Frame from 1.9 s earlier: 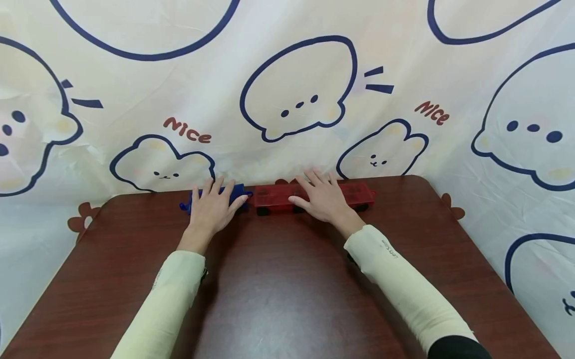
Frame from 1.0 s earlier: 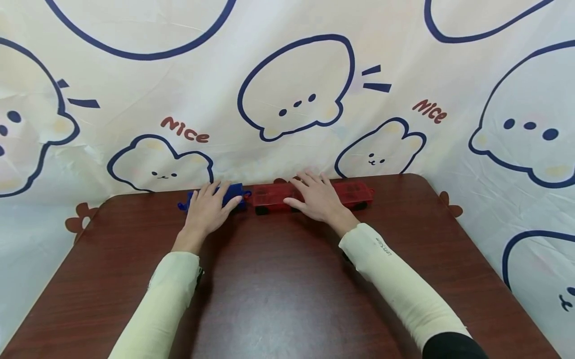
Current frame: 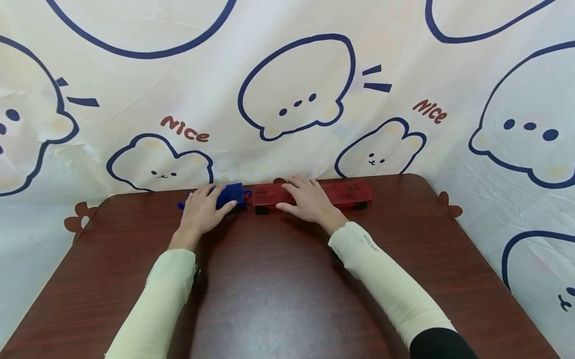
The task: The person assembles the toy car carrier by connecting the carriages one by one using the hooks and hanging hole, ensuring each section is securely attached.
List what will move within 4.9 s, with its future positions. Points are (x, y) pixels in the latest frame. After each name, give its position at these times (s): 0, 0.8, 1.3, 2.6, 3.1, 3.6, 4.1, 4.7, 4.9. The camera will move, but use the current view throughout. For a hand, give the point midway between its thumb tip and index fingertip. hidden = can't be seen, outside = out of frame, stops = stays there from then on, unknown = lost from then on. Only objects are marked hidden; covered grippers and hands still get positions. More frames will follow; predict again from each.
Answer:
right hand: (274, 195) (266, 195) (263, 196) (261, 196) unknown

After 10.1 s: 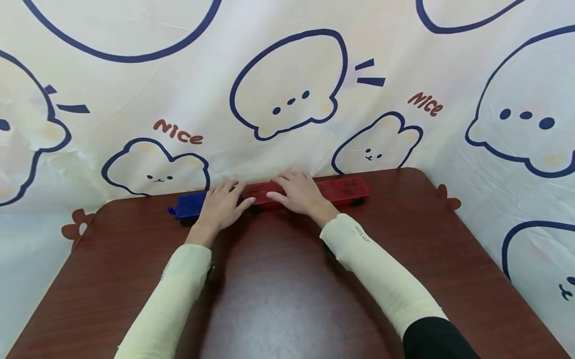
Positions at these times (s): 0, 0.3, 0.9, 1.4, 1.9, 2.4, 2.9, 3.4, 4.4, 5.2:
left hand: (245, 192) (247, 191) (253, 191) (260, 190) (265, 192) (271, 191) (277, 189) unknown
right hand: (265, 187) (273, 185) (292, 183) (303, 183) (310, 186) stops

